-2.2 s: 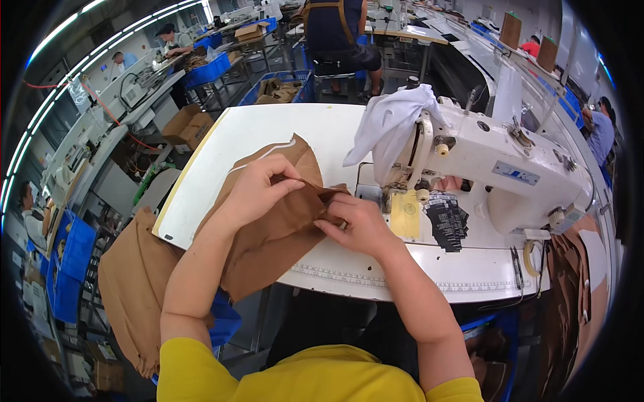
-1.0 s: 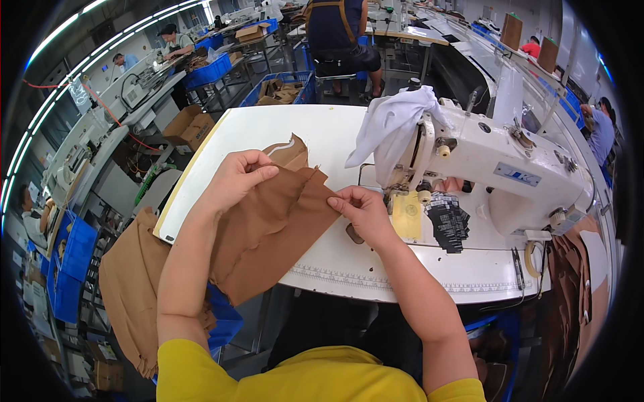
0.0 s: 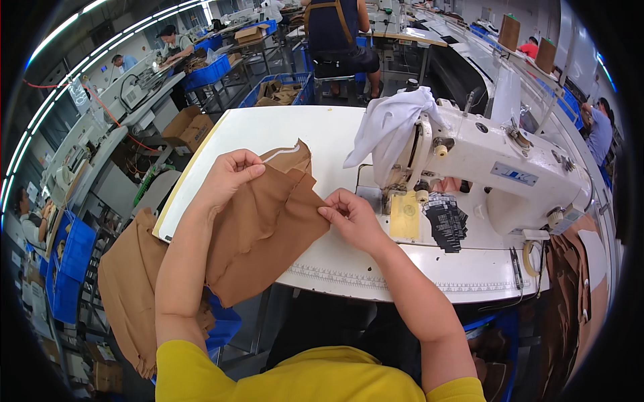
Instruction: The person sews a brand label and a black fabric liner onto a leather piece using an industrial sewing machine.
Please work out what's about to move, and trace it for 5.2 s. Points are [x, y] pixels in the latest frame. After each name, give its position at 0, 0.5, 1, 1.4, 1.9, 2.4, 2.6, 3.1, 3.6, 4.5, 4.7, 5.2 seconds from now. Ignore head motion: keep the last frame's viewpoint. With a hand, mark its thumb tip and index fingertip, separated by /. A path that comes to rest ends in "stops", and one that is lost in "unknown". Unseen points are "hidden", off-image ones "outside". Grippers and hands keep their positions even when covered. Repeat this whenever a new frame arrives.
brown garment piece with white trim and snap placket: [264, 223] [263, 223] [249, 221] [106, 206] [309, 191] [307, 198] [309, 196] [313, 193] [314, 191] stops
left hand: [262, 170]/[260, 166] [259, 170]/[257, 167] [208, 216]/[207, 215] [157, 136]/[156, 122] [379, 224]/[380, 219] [375, 227]/[379, 217] [372, 238]/[382, 219] [374, 226]/[380, 209] [369, 260]/[373, 239] [371, 249]/[376, 235] [369, 244]/[371, 240] [367, 240]/[375, 236]
right hand: [320, 210]/[327, 210] [323, 212]/[320, 204] [293, 250]/[282, 241] [200, 243]/[187, 228] [373, 264]/[366, 262] [367, 276]/[363, 270] [366, 274]/[362, 270] [371, 265]/[368, 261] [376, 258]/[374, 254] [377, 255]/[377, 250] [393, 246]/[402, 250] [396, 234]/[390, 206]

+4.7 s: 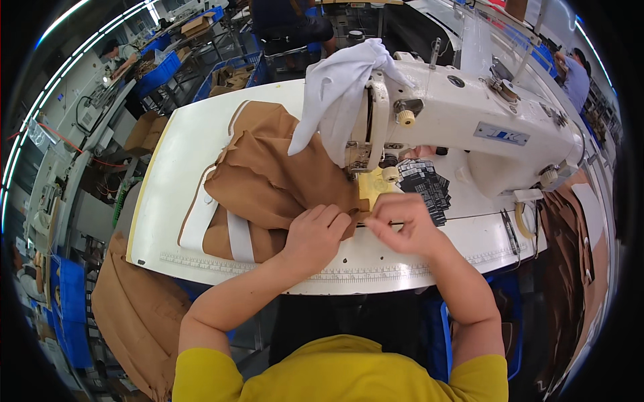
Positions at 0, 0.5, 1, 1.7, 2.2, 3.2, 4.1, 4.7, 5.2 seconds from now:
left hand: [341, 230]/[342, 226] [337, 227]/[345, 222] [342, 231]/[348, 225] [348, 238]/[349, 216] [347, 242]/[349, 216] [352, 252]/[348, 217] [349, 262]/[348, 216] [355, 264]/[352, 222] [357, 261]/[353, 220]
right hand: [367, 232]/[378, 234] [370, 215]/[359, 183] [374, 215]/[361, 203] [370, 222]/[369, 218] [368, 216]/[366, 212] [365, 213]/[359, 202] [361, 211]/[363, 199] [359, 215]/[360, 189] [364, 208]/[363, 184]

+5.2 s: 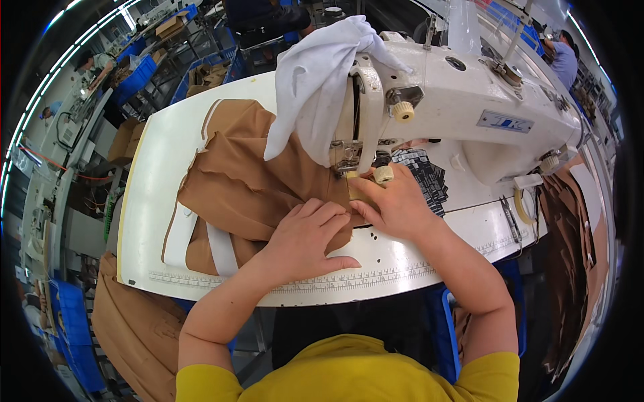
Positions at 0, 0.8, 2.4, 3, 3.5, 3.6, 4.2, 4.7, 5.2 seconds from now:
left hand: [353, 264]/[345, 221] [352, 264]/[344, 220] [354, 251]/[346, 202] [346, 232]/[337, 184] [346, 226]/[338, 181] [346, 225]/[339, 184] [320, 215]/[335, 204] [323, 217]/[335, 207] [325, 223]/[341, 214]
right hand: [355, 206]/[352, 180] [352, 205]/[350, 183] [357, 206]/[354, 196] [354, 193]/[355, 183] [354, 192]/[357, 182] [356, 192]/[359, 183] [351, 207]/[341, 184] [349, 215]/[348, 211] [361, 221]/[358, 214]

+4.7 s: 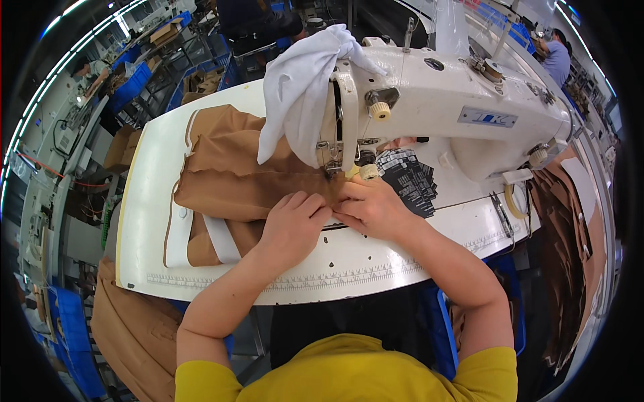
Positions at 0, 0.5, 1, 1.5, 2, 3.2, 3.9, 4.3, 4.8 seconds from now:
brown garment piece with white trim and snap placket: [243, 185] [248, 185] [240, 184] [238, 181] [233, 181] [240, 183] [343, 382] [526, 324] [502, 325]
left hand: [315, 218]/[326, 207] [317, 223]/[332, 214] [320, 219]/[334, 205] [316, 205]/[330, 192] [315, 197]/[325, 182] [242, 165]/[235, 157] [256, 346]/[257, 331] [510, 317]/[523, 316] [448, 390]/[459, 380]
right hand: [340, 215]/[339, 211] [352, 220]/[349, 213] [353, 216]/[348, 204] [346, 207]/[346, 190] [355, 183]/[360, 170] [367, 177]/[379, 180] [311, 351]/[318, 335] [534, 358]/[542, 345] [463, 311]/[464, 308]

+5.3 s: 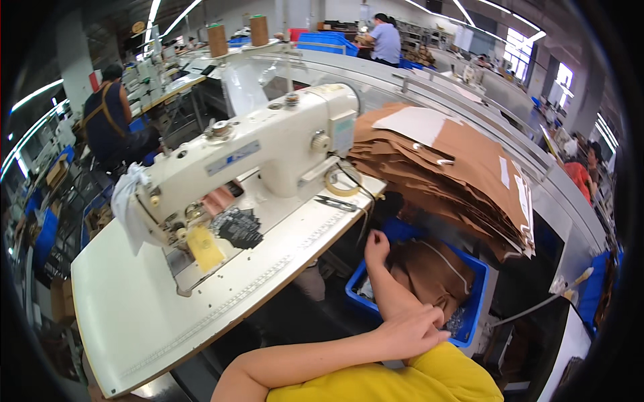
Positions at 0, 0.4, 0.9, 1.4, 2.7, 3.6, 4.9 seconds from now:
flat brown panel with white strips: [475, 159] [475, 159] [475, 159] [475, 159] [485, 163] [503, 153] [492, 166]
left hand: [442, 335]/[429, 327] [426, 351]/[421, 338] [430, 364]/[435, 342] [384, 362]/[399, 344] [281, 360]/[284, 356] [284, 361]/[287, 356] [295, 351]/[299, 345]
right hand: [372, 233]/[372, 232] [378, 257]/[378, 257] [400, 265]/[399, 265] [414, 257]/[415, 254] [526, 217]/[528, 215] [542, 187]/[537, 187] [521, 233]/[523, 221]

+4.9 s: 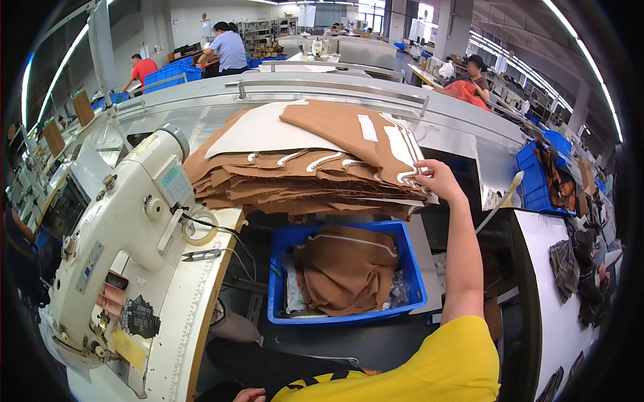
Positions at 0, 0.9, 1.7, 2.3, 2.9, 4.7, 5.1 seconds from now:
flat brown panel with white strips: [350, 133] [351, 131] [342, 127] [264, 153] [154, 401] outside outside
left hand: [262, 397]/[262, 390] [273, 401]/[274, 395] [278, 401]/[276, 395] [256, 386]/[212, 370] unknown
right hand: [418, 180]/[415, 168] [422, 169]/[419, 160] [401, 142]/[403, 143] [279, 163]/[292, 170] unknown

